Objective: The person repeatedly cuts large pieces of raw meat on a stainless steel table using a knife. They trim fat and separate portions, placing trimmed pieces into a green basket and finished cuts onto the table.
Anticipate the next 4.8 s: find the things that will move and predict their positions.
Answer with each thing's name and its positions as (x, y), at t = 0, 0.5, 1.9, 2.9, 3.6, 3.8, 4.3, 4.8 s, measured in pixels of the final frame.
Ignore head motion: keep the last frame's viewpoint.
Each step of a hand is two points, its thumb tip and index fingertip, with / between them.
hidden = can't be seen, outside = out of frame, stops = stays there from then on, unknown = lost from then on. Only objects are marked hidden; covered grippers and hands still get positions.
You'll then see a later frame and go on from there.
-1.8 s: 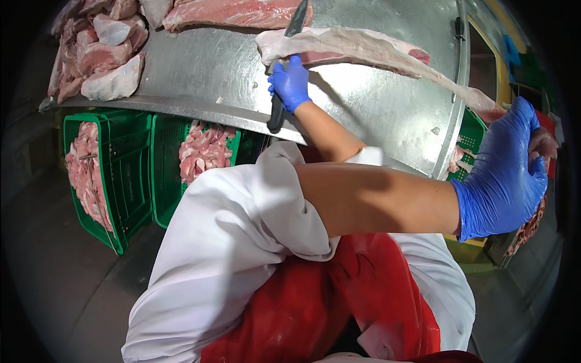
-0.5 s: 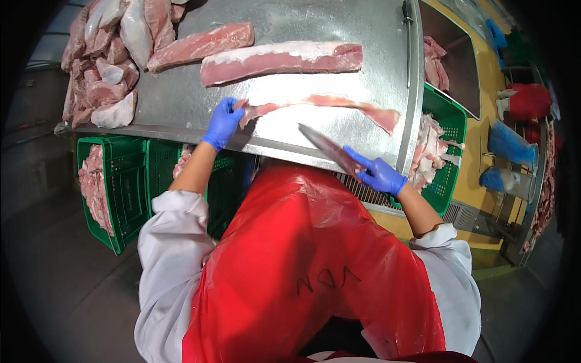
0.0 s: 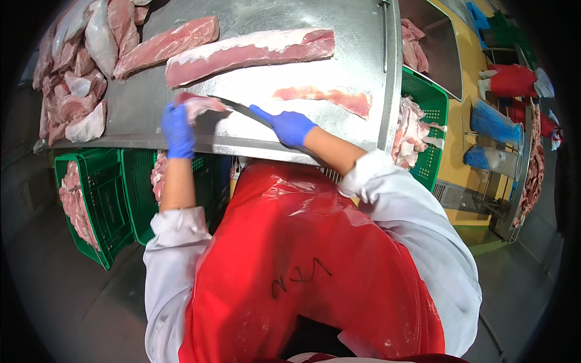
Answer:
black-handled butcher knife: (250, 113) (354, 62) (325, 50) (281, 70) (249, 51) (229, 74) (207, 83) (189, 66)
long strip of meat and sinew: hidden hidden hidden (309, 18) (274, 21) (261, 19) (221, 17) (169, 11)
left hand: (182, 105)/(184, 101) (148, 151)/(138, 148) (312, 39)/(306, 40) (311, 8)/(311, 11) outside/(322, 1) outside outside outside
right hand: (277, 125)/(252, 107) (347, 64)/(377, 60) (317, 68)/(331, 47) (279, 67)/(286, 53) (244, 59)/(259, 37) (231, 73)/(248, 47) (207, 83)/(218, 58) (182, 86)/(188, 67)

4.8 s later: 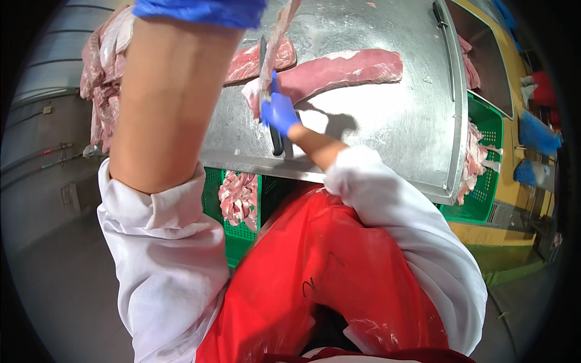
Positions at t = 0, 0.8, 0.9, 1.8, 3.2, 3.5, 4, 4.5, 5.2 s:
black-handled butcher knife: (267, 91) (308, 155) (361, 153) (397, 130) (427, 164) (424, 161) (370, 127) (380, 128) (460, 116)
long strip of meat and sinew: (274, 41) (496, 51) (514, 61) (386, 121) (363, 135) (359, 130) (352, 127) (366, 137) (299, 133)
right hand: (261, 110)/(264, 91) (316, 173)/(300, 135) (373, 182)/(363, 147) (409, 155)/(407, 136) (444, 184)/(440, 167) (435, 180)/(431, 162) (383, 150)/(383, 131) (394, 149)/(393, 130) (469, 139)/(468, 124)

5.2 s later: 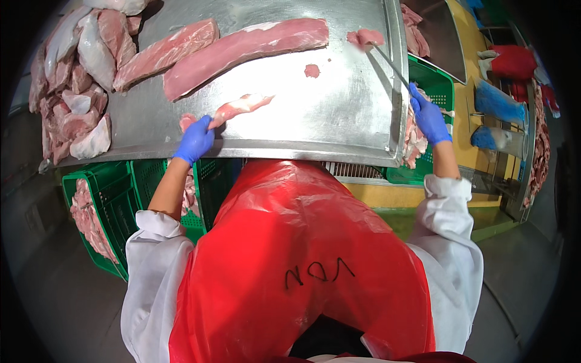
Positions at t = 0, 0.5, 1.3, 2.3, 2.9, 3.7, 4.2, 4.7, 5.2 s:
black-handled butcher knife: (399, 76) (401, 106) (298, 120) (302, 113) (397, 105) (335, 99) (350, 114) (326, 100) (271, 99)
long strip of meat and sinew: (225, 112) (291, 101) (285, 95) (284, 100) (279, 101) (281, 103) (279, 102) (275, 96) (253, 108)
left hand: (212, 131)/(212, 126) (275, 141)/(269, 123) (274, 117)/(270, 121) (266, 124)/(262, 124) (257, 121)/(254, 126) (254, 121)/(249, 125) (252, 118)/(245, 116) (258, 105)/(256, 104) (251, 113)/(249, 110)
right hand: (411, 99)/(409, 85) (405, 130)/(404, 117) (320, 137)/(313, 120) (325, 132)/(318, 114) (406, 126)/(403, 111) (355, 116)/(351, 98) (371, 128)/(363, 129) (335, 112)/(333, 103) (294, 111)/(276, 90)

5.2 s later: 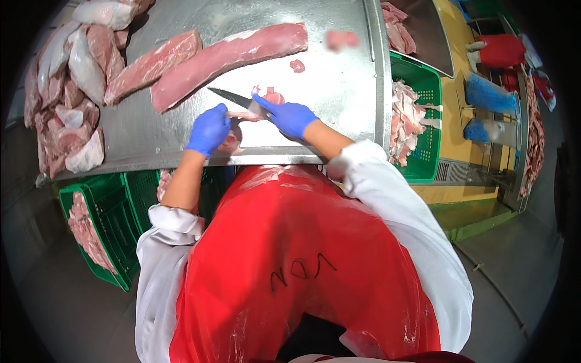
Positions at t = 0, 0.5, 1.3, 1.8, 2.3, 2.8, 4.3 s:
black-handled butcher knife: (254, 106) (300, 115) (387, 167) (388, 158) (331, 101) (304, 74) (281, 157)
long strip of meat and sinew: (240, 116) (273, 103) (293, 115) (290, 113) hidden hidden hidden
small pink meat scrap: (342, 40) (342, 40) (313, 66) (291, 88) (185, 120) hidden hidden
left hand: (234, 121)/(232, 119) (275, 87)/(279, 82) (343, 45)/(350, 39) (313, 128)/(306, 97) (195, 119)/(187, 113) (149, 147)/(138, 141) (199, 60)/(194, 59)
right hand: (277, 117)/(258, 97) (321, 133)/(307, 110) (384, 186)/(398, 168) (386, 177)/(398, 157) (340, 123)/(343, 95) (306, 92)/(306, 87) (287, 177)/(290, 138)

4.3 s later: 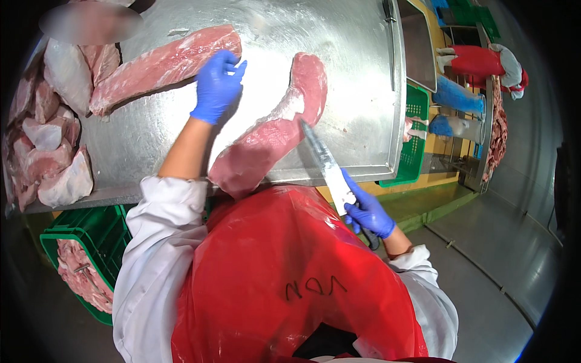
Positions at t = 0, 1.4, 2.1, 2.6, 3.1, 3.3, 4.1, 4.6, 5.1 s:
black-handled butcher knife: (338, 184) (299, 112) (263, 157) (278, 69) (358, 103) (361, 136) (332, 52) (355, 157) (333, 90)
long pork loin: (283, 132) (283, 132) (283, 132) (274, 130) (285, 115) (309, 103) (299, 97) (296, 95) (306, 95)
thin strip of pork sinew: (283, 109) (339, 107) (358, 207) (161, 234) hidden hidden hidden hidden hidden
left hand: (248, 68)/(239, 65) (346, 106)/(342, 106) (427, 182)/(423, 185) (196, 228)/(186, 225) (260, 130)/(267, 111) (281, 85)/(286, 65) (307, 51)/(297, 31) (294, 43)/(279, 26) (307, 70)/(294, 51)
right hand: (346, 202)/(345, 167) (305, 143)/(302, 134) (280, 179)/(270, 146) (285, 84)/(275, 53) (353, 114)/(365, 92) (356, 147)/(373, 125) (334, 62)/(337, 42) (362, 171)/(364, 145) (340, 111)/(337, 87)

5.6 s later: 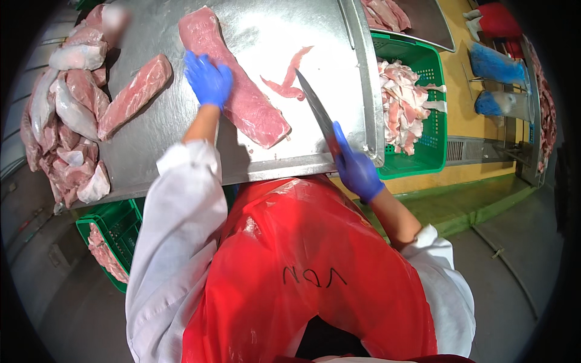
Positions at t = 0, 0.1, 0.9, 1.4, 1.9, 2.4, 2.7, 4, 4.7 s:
black-handled butcher knife: (329, 132) (300, 112) (346, 145) (383, 161) (425, 156) (350, 97) (339, 90) (294, 77) (300, 175)
long pork loin: (231, 82) (231, 78) (213, 80) (211, 82) (211, 82) (211, 82) (212, 81) (271, 69) (243, 55)
thin pink meat trimmings: (290, 76) (290, 76) (290, 76) (304, 75) (298, 148) (155, 209) hidden hidden hidden
left hand: (226, 68)/(212, 57) (239, 88)/(228, 74) (236, 86)/(226, 73) (301, 67)/(306, 52) (300, 154)/(309, 145) (186, 196)/(183, 191) (216, 95)/(233, 72) (281, 71)/(258, 59) (247, 51)/(222, 44)
right hand: (334, 154)/(336, 122) (312, 133)/(309, 101) (355, 163)/(358, 129) (399, 185)/(381, 156) (430, 171)/(421, 143) (362, 115)/(348, 83) (348, 104)/(341, 75) (295, 88)/(305, 60) (303, 196)/(312, 164)

